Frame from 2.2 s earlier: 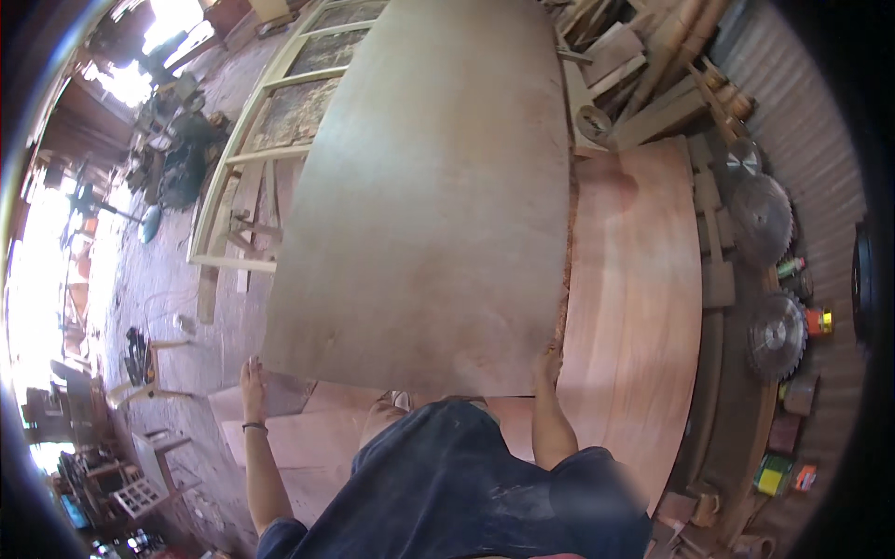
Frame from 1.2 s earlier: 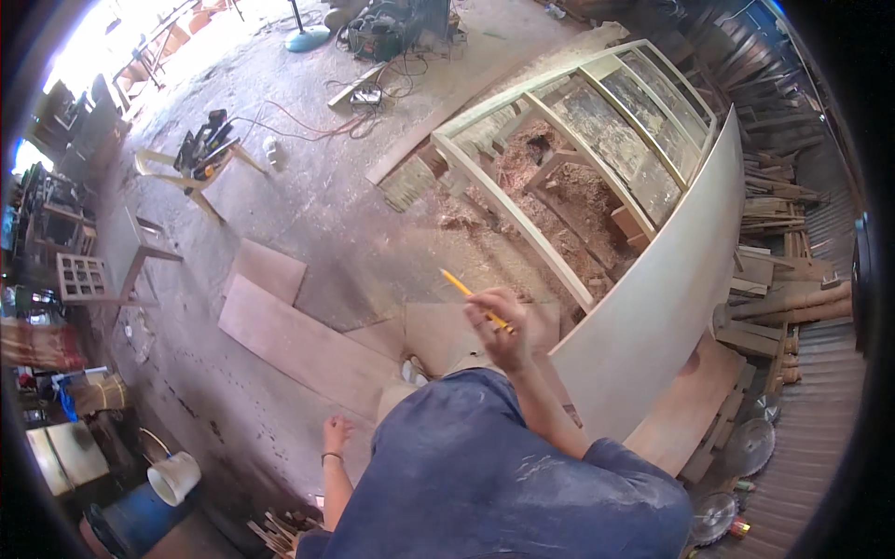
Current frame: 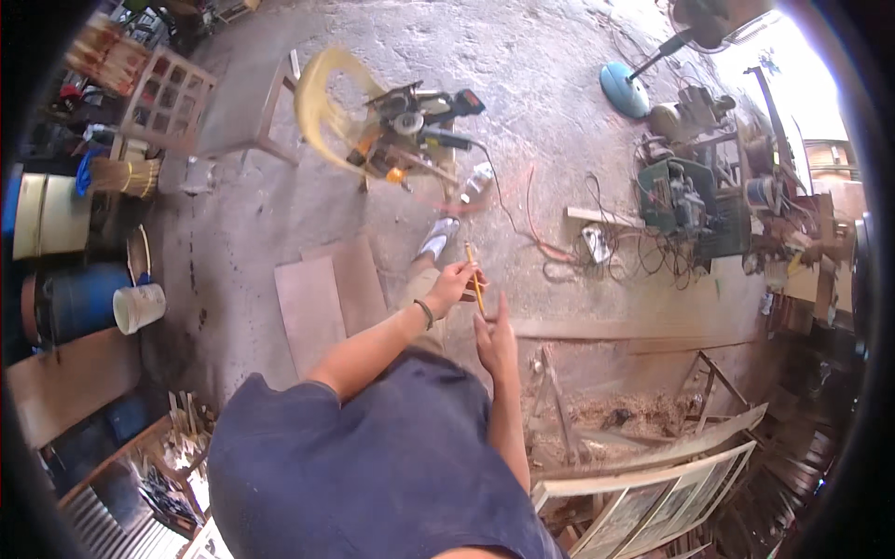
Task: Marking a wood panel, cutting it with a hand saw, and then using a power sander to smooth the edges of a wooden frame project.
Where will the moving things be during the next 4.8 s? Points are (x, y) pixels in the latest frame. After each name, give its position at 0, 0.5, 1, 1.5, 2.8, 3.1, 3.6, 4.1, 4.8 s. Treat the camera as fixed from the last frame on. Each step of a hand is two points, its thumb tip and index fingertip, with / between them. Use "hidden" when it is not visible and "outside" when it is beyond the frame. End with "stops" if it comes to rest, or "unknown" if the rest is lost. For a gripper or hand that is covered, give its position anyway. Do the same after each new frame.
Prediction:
yellow pencil: (475, 281) (430, 179) hidden hidden hidden hidden hidden hidden hidden
corded angle grinder with sanding disc: (427, 133) (429, 129) (458, 138) (710, 263) (679, 495) (650, 514) (588, 530) (557, 545) (534, 557)
left hand: (469, 263)/(477, 271) (429, 167)/(424, 180) (397, 179)/(392, 182) (538, 213)/(522, 234) (688, 456)/(675, 450) (663, 469)/(655, 464) (608, 487)/(607, 480) (643, 462)/(644, 459) (643, 462)/(645, 459)
right hand: (479, 318)/(500, 292) (458, 155)/(458, 143) (456, 168)/(462, 164) (664, 253)/(668, 247) (684, 486)/(674, 485) (661, 512)/(655, 508) (589, 524)/(576, 522) (560, 539)/(550, 539) (542, 555)/(529, 552)

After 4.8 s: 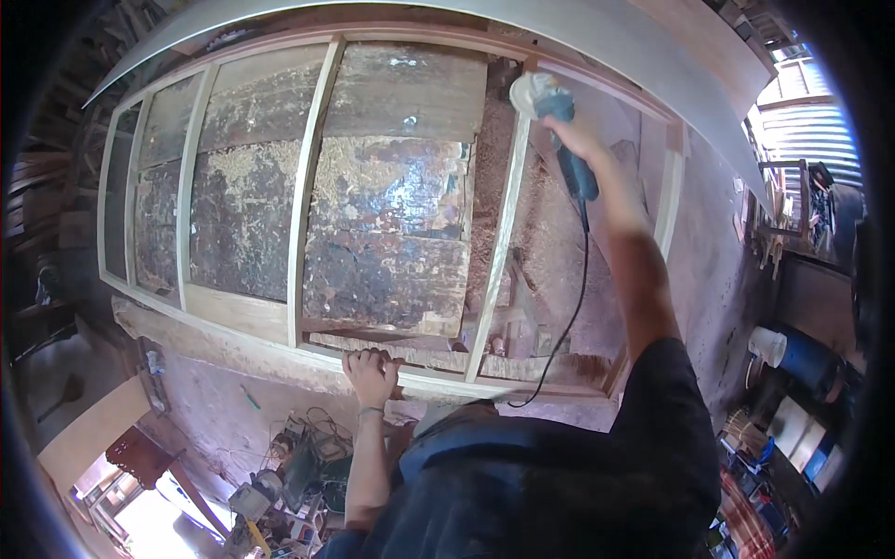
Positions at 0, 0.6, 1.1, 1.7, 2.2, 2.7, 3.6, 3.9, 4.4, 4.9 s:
corded angle grinder with sanding disc: (558, 123) (512, 360) (333, 347) (337, 338) (335, 330) (289, 321) (329, 334) (302, 324) (332, 333) (339, 326)
left hand: (388, 359)/(382, 357) (377, 364)/(367, 350) (299, 415)/(295, 408) (317, 425)/(319, 420) (320, 428)/(325, 424) (331, 433)/(335, 429) (314, 425)/(320, 421) (321, 428)/(326, 424) (317, 423)/(321, 419) (236, 295)/(217, 286)
right hand: (540, 120)/(552, 119) (497, 366)/(510, 352) (329, 365)/(346, 334) (332, 354)/(345, 323) (331, 350)/(343, 320) (286, 338)/(298, 308) (325, 352)/(336, 322) (299, 343)/(309, 312) (325, 351)/(337, 317) (328, 343)/(348, 313)

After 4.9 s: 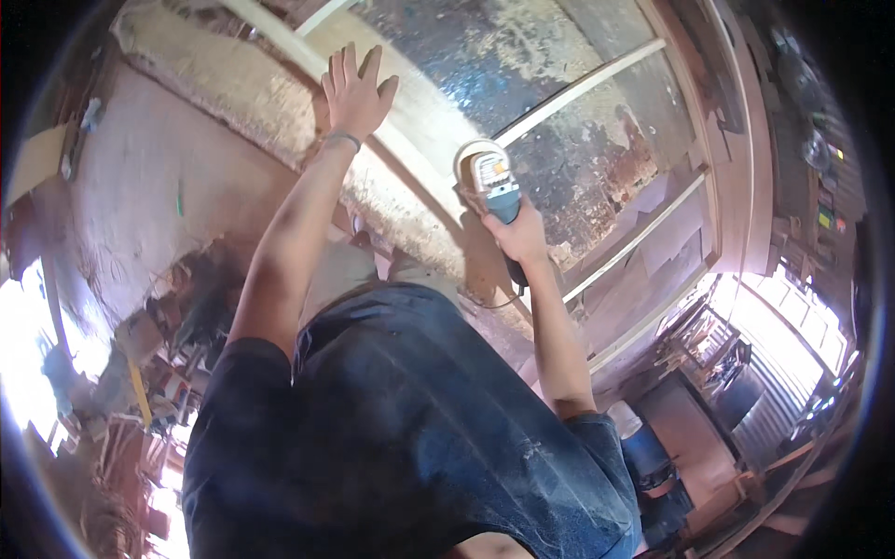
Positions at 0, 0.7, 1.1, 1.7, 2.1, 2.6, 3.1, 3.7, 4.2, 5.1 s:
corded angle grinder with sanding disc: (502, 204) (638, 81) (658, 63) (649, 69) (660, 66) (646, 76) (657, 68) (660, 73) (652, 76) (464, 176)
right hand: (488, 213)/(509, 198) (629, 73)/(637, 81) (653, 52)/(655, 63) (644, 63)/(649, 70) (656, 58)/(659, 65) (642, 71)/(648, 77) (651, 63)/(654, 71) (650, 72)/(657, 75) (639, 77)/(644, 79) (441, 179)/(464, 172)

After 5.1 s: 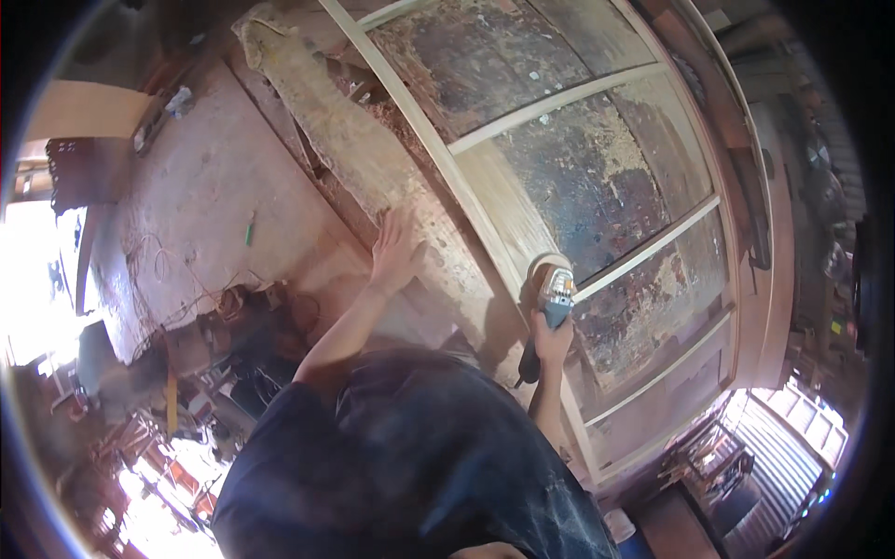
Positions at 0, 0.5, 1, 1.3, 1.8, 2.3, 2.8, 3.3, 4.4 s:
corded angle grinder with sanding disc: (554, 310) (505, 185) (509, 177) (522, 171) (564, 145) (497, 179) (544, 168) (465, 88) outside
left hand: (424, 244)/(410, 211) (289, 247)/(285, 237) (363, 134)/(347, 114) unknown
right hand: (537, 310)/(553, 306) (486, 193)/(506, 194) (493, 188)/(516, 180) (505, 179)/(527, 176) (543, 152)/(565, 153) (484, 186)/(508, 179) (526, 176)/(544, 176) (449, 95)/(464, 96) outside

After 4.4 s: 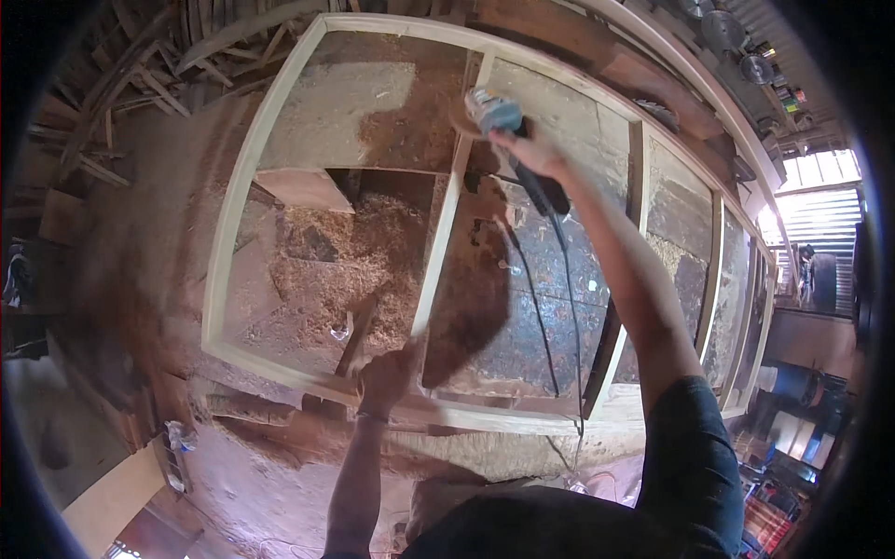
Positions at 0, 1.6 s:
corded angle grinder with sanding disc: (508, 130) (658, 238)
left hand: (410, 348)/(400, 361) (368, 352)/(358, 344)
right hand: (483, 137)/(493, 125) (655, 241)/(651, 238)

